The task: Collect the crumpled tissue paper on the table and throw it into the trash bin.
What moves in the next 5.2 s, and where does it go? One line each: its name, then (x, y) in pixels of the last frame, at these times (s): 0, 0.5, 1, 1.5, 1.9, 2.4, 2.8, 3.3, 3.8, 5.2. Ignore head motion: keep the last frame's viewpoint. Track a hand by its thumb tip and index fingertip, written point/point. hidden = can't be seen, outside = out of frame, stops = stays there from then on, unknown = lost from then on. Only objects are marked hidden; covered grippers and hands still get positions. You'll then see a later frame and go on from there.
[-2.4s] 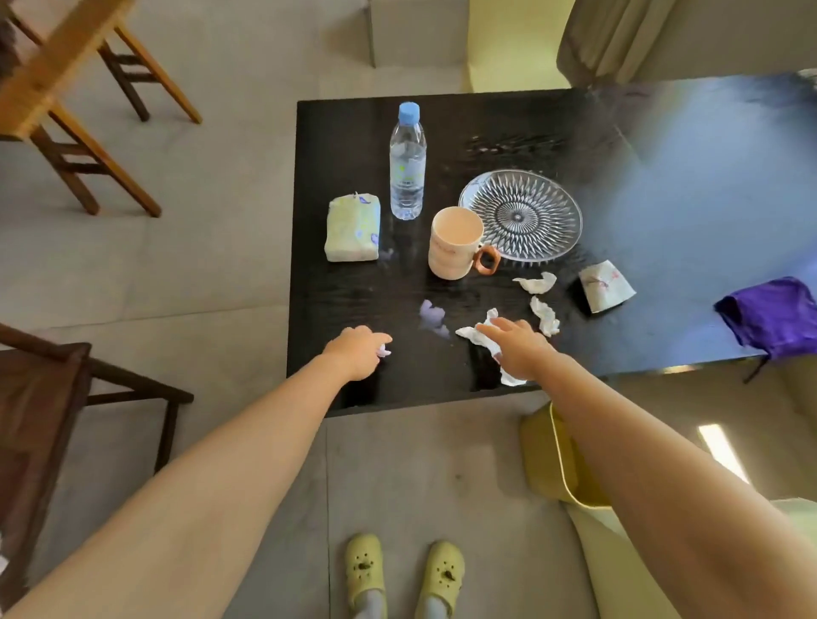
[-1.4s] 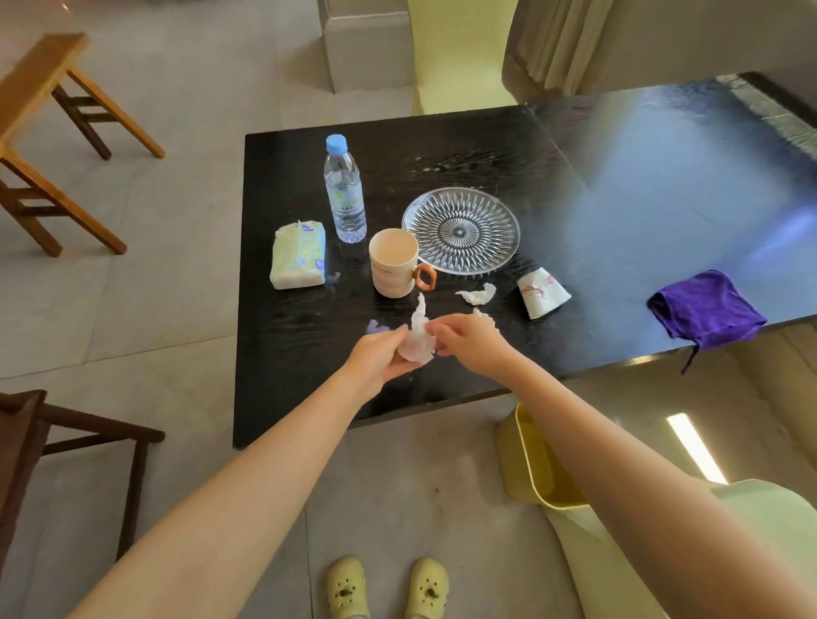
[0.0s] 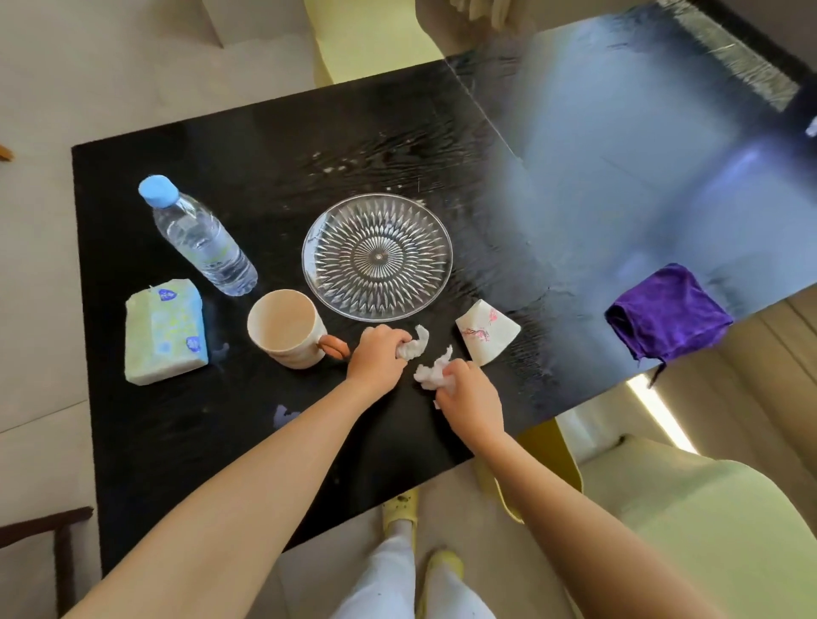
crumpled white tissue: hidden (446, 345) (476, 317) (462, 304) (496, 267) (607, 227) (746, 288) (681, 411) (598, 452) (525, 488)
crushed white paper with pink print: (486, 332) (486, 332) (486, 332) (477, 335) (517, 281) (647, 231) (794, 304) (731, 426) (626, 455) (528, 492)
left hand: (399, 354)/(407, 338) (442, 360)/(434, 327) (479, 322)/(473, 307) (464, 310)/(454, 293) (499, 273)/(495, 251) (605, 247)/(601, 207) (740, 303)/(748, 262) (645, 384)/(650, 357) (591, 379)/(584, 341) (595, 384)/(587, 343)
right hand: (446, 383)/(446, 374) (452, 351)/(458, 360) (487, 311)/(484, 318) (468, 324)/(487, 308) (516, 267)/(502, 273) (619, 225)/(607, 234) (749, 286)/(721, 292) (700, 415)/(687, 409) (615, 455)/(607, 454) (558, 462)/(560, 435)

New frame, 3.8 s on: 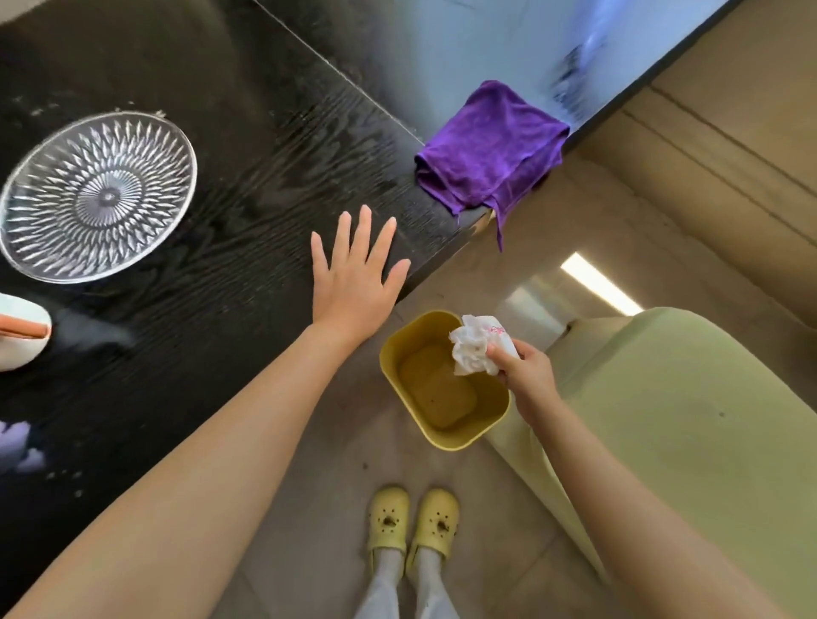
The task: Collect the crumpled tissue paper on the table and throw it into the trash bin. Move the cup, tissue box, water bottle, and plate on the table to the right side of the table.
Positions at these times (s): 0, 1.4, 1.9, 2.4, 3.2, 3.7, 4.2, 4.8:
crumpled white tissue: (472, 347) (435, 414) (435, 414) hidden hidden hidden hidden hidden
crushed white paper with pink print: (498, 340) (438, 417) (438, 417) hidden hidden hidden hidden hidden
cream mug with orange handle: (19, 332) (19, 332) (19, 332) (19, 332) (19, 332) (9, 311) outside outside
left hand: (400, 259)/(384, 215) (404, 263)/(388, 216) (380, 248)/(370, 206) outside outside outside outside outside
right hand: (487, 344)/(485, 346) (429, 374)/(442, 344) (440, 265)/(449, 233) outside/(118, 54) outside outside/(9, 341) outside outside

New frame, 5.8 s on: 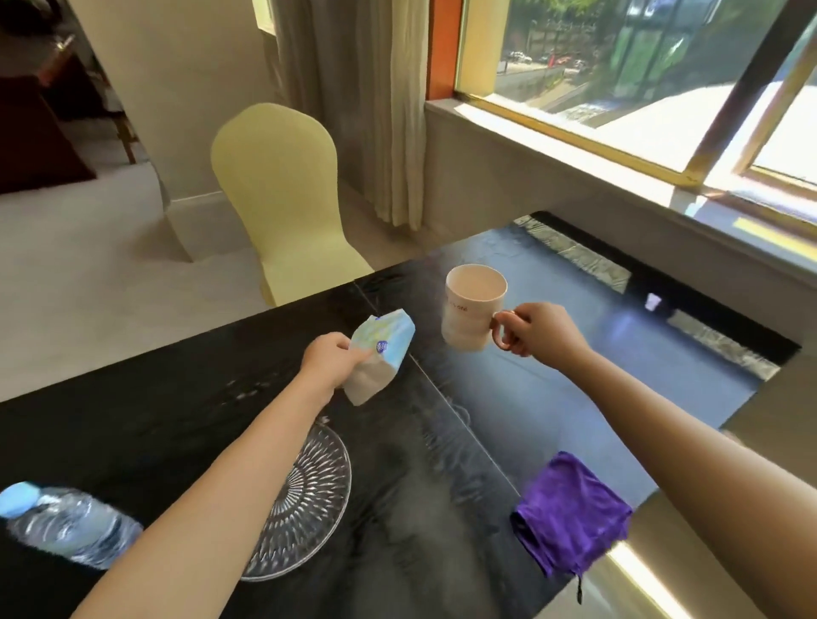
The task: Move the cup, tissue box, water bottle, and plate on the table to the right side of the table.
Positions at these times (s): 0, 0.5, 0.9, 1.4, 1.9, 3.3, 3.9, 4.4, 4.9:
cream mug with orange handle: (474, 306) (483, 338) (470, 346) stops
green soft tissue pack: (378, 355) (399, 351) (408, 358) (441, 376) (448, 414) (491, 407) stops
clear patterned glass plate: (296, 498) (296, 498) (296, 498) (296, 498) (296, 498) (338, 454) (219, 431) outside outside
left hand: (370, 347)/(357, 357) (388, 350)/(378, 356) (394, 359)/(384, 362) (424, 377)/(418, 372) (360, 488)/(334, 453) (364, 528)/(381, 483) (104, 560)/(101, 535) outside outside
right hand: (501, 309)/(510, 341) (491, 347)/(494, 368) (472, 357)/(474, 379) (453, 363)/(448, 375) (465, 409)/(466, 416) (392, 443)/(380, 448) (279, 434)/(258, 448) (91, 511)/(134, 484) (32, 548)/(77, 481)

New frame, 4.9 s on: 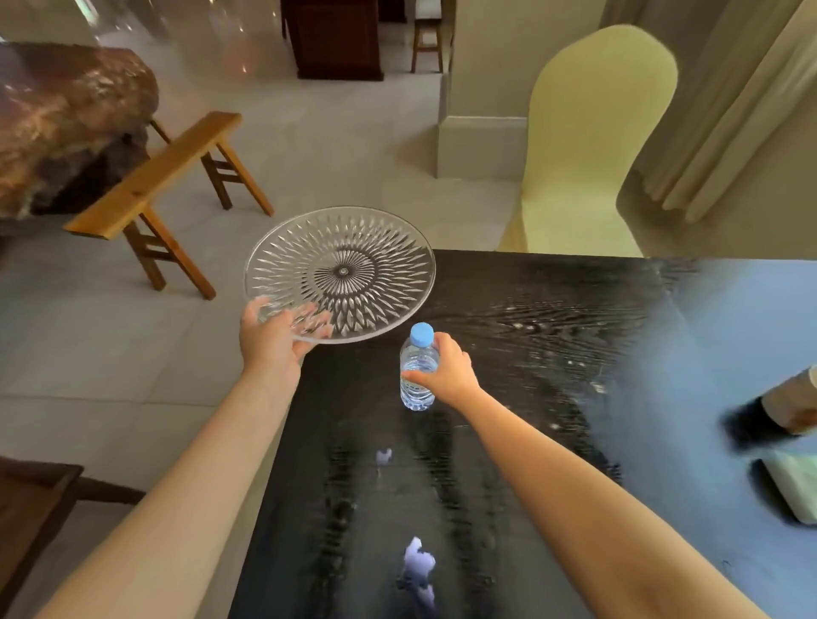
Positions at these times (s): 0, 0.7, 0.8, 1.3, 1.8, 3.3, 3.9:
water bottle with blue cap: (419, 369) (737, 379) outside outside outside outside outside
clear patterned glass plate: (341, 273) (640, 269) (733, 273) outside outside outside outside
left hand: (293, 314)/(279, 292) (579, 311)/(548, 277) (660, 321)/(623, 281) outside outside outside outside
right hand: (405, 373)/(429, 338) (750, 384)/(781, 356) outside outside outside outside outside

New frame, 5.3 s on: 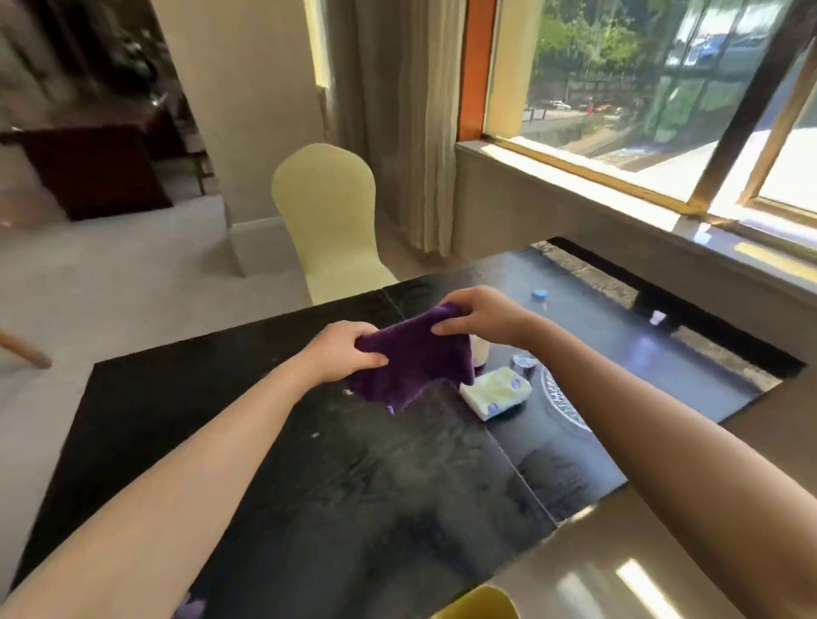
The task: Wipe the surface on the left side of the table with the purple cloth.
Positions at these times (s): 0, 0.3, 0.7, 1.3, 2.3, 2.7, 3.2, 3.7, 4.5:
purple cloth: (411, 359) (215, 413) (8, 524) (98, 527) (147, 476) (259, 428) (317, 425) (259, 467) outside
left hand: (390, 360)/(390, 355) (205, 407)/(213, 386) outside/(11, 488) (75, 522)/(80, 509) (94, 559)/(74, 551) (98, 559)/(74, 548) (104, 563)/(74, 549) (81, 602)/(69, 570) outside
right hand: (431, 327)/(436, 325) (275, 368)/(275, 361) (103, 467)/(115, 453) (149, 484)/(159, 479) (158, 487)/(163, 470) (285, 442)/(282, 422) (335, 439)/(337, 423) (277, 479)/(278, 462) outside/(178, 605)

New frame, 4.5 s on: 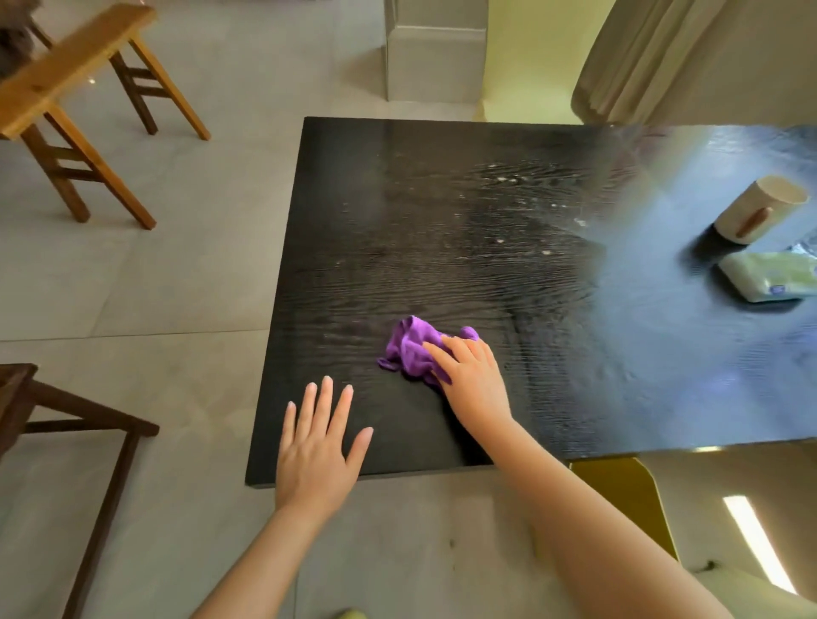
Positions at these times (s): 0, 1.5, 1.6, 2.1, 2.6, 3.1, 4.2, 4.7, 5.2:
purple cloth: (423, 350) (400, 367) (427, 384) (531, 397) (545, 438) (805, 348) outside outside outside
left hand: (363, 422)/(338, 395) (366, 423)/(337, 391) (369, 429)/(338, 383) (375, 422)/(339, 380) (541, 400)/(549, 368) outside/(807, 312) outside outside (816, 281)/(805, 247)
right hand: (439, 372)/(429, 349) (405, 395)/(395, 371) (435, 415)/(424, 393) (515, 423)/(527, 385) (578, 424)/(587, 401) outside outside outside outside

